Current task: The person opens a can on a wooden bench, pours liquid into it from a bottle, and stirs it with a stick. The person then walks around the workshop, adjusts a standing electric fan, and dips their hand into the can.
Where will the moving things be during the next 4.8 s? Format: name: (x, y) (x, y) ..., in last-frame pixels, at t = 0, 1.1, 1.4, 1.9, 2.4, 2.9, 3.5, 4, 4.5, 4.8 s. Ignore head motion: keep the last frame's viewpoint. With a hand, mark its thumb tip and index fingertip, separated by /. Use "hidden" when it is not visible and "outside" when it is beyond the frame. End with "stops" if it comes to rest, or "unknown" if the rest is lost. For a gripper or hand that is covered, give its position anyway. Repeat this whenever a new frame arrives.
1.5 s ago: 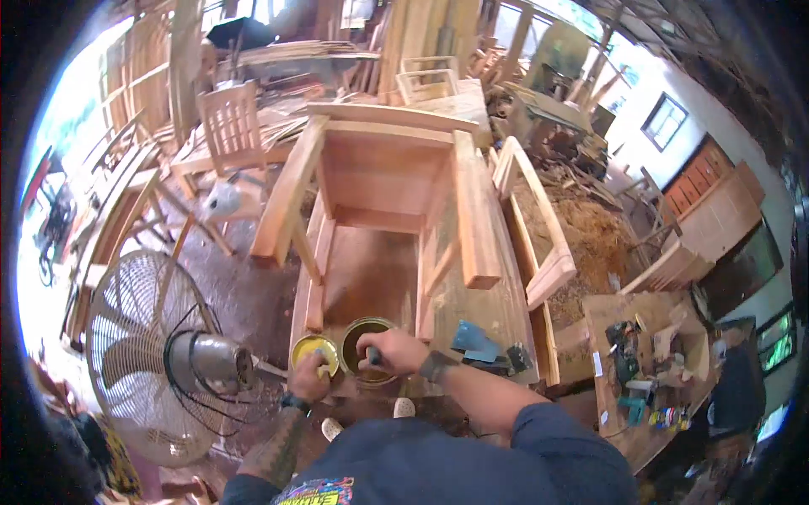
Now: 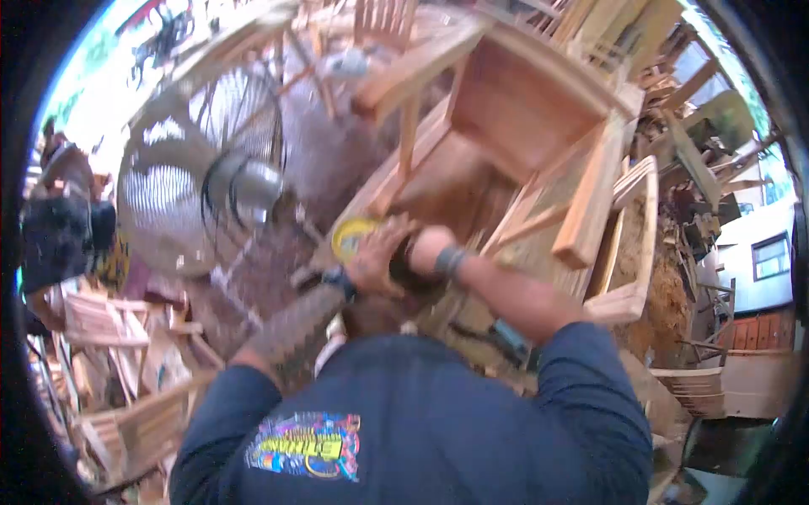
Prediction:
left hand: (403, 296)/(411, 228) (403, 294)/(398, 232) (397, 296)/(400, 233) (412, 296)/(387, 226) (397, 302)/(404, 225) (397, 302)/(402, 225) (413, 310)/(382, 244) (391, 305)/(385, 234) (392, 292)/(401, 223) (407, 305)/(392, 233)
right hand: (407, 261)/(401, 251) (403, 264)/(405, 262) (425, 276)/(426, 275) (398, 269)/(400, 267) (391, 271)/(391, 265) (387, 270)/(388, 265) (397, 268)/(402, 270) (435, 274)/(432, 274) (400, 267)/(403, 267) (416, 280)/(419, 280)

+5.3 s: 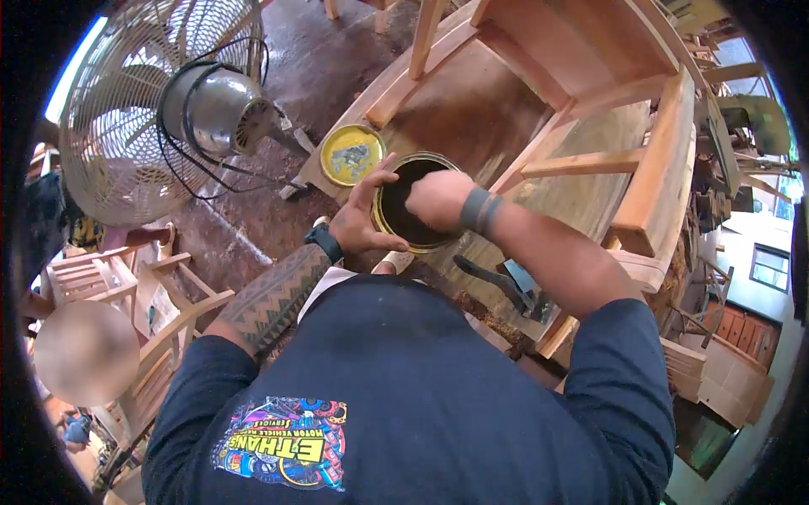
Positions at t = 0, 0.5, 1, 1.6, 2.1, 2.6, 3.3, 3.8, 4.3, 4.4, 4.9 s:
left hand: (403, 250)/(396, 171) (403, 250)/(398, 173) (401, 249)/(398, 179) (398, 249)/(401, 177) (396, 249)/(403, 178) (397, 248)/(405, 180) (394, 251)/(410, 181) (393, 251)/(411, 180) (392, 242)/(409, 176) (393, 240)/(408, 174) (392, 233)/(409, 176)
right hand: (426, 213)/(430, 215) (425, 211)/(427, 212) (428, 213)/(431, 213) (430, 225)/(436, 228) (427, 233)/(427, 230) (422, 215)/(423, 217) (419, 236)/(423, 235) (423, 232)/(425, 232) (413, 205)/(417, 202) (411, 220)/(416, 215) (409, 235)/(411, 227)

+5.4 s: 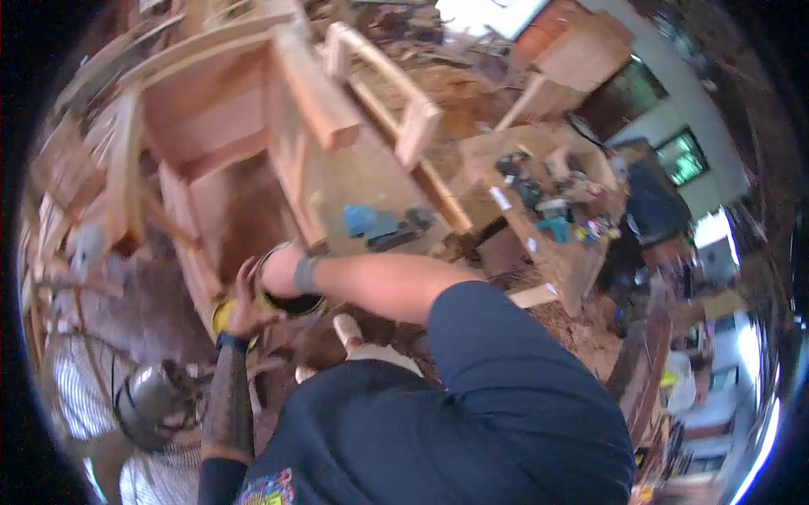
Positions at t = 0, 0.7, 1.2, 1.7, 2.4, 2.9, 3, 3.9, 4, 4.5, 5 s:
left hand: (285, 320)/(251, 257) (289, 317)/(250, 307) (323, 298)/(250, 300) (321, 299)/(250, 297) (311, 312)/(246, 290) (308, 318)/(249, 293) (309, 318)/(248, 301) (337, 303)/(269, 288) (329, 308)/(265, 299) (333, 301)/(259, 296) (326, 303)/(254, 299)
right hand: (279, 286)/(281, 282) (289, 270)/(290, 271) (301, 292)/(300, 292) (278, 290)/(281, 288) (276, 290)/(280, 286) (305, 283)/(301, 282) (303, 284)/(298, 282) (311, 289)/(311, 285) (293, 294)/(291, 293) (308, 286)/(304, 281) (285, 288)/(271, 288)

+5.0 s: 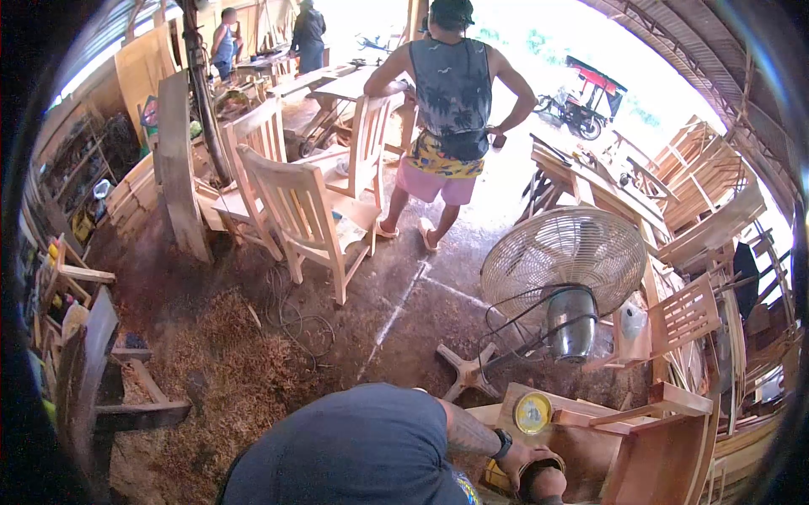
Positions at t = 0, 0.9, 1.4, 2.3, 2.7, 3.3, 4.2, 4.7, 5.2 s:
right hand: (530, 466)/(537, 457) (529, 468)/(533, 456) (516, 484)/(517, 484) (516, 484)/(515, 482) (533, 474)/(533, 474) (530, 475)/(531, 477) (543, 474)/(541, 476) (518, 485)/(521, 484) (531, 476)/(530, 479)

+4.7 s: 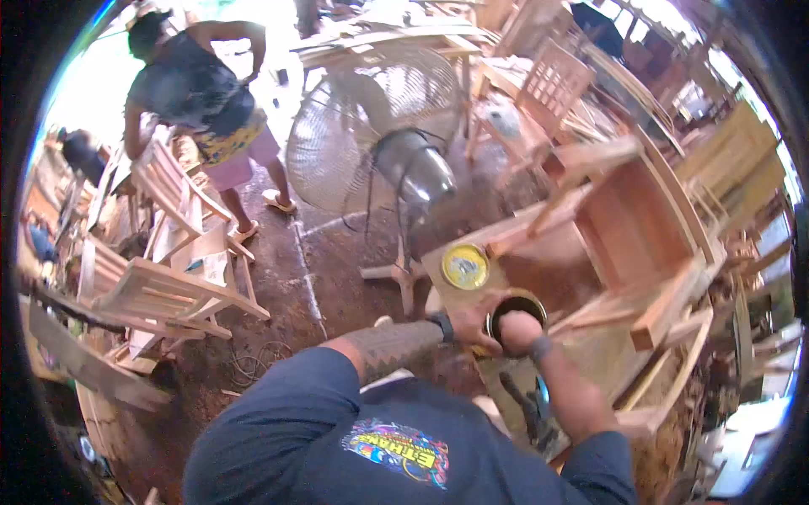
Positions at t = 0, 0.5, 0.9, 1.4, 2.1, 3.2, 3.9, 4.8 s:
right hand: (503, 342)/(507, 339) (510, 324)/(512, 326) (523, 342)/(524, 335) (531, 329)/(534, 325) (516, 331)/(516, 334) (511, 330)/(510, 331) (518, 321)/(517, 325) (511, 333)/(510, 331)

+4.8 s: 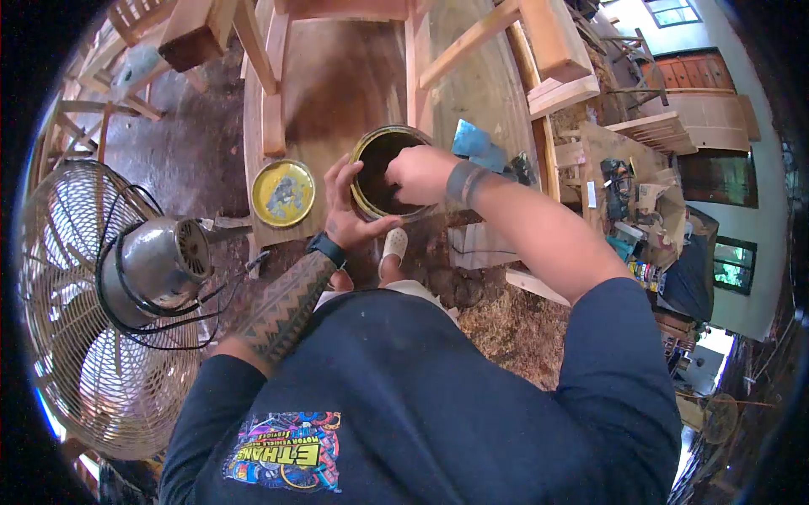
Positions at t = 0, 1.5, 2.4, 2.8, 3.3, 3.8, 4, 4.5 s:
black-handled stirring tool: hidden hidden hidden hidden hidden (421, 186) (425, 178) (399, 181)
right hand: (404, 192)/(398, 187) (394, 188)/(396, 188) (389, 180)/(389, 180) (391, 188)/(394, 187) (399, 179)/(402, 166) (443, 195)/(446, 174) (443, 183)/(451, 165) (406, 185)/(410, 171)

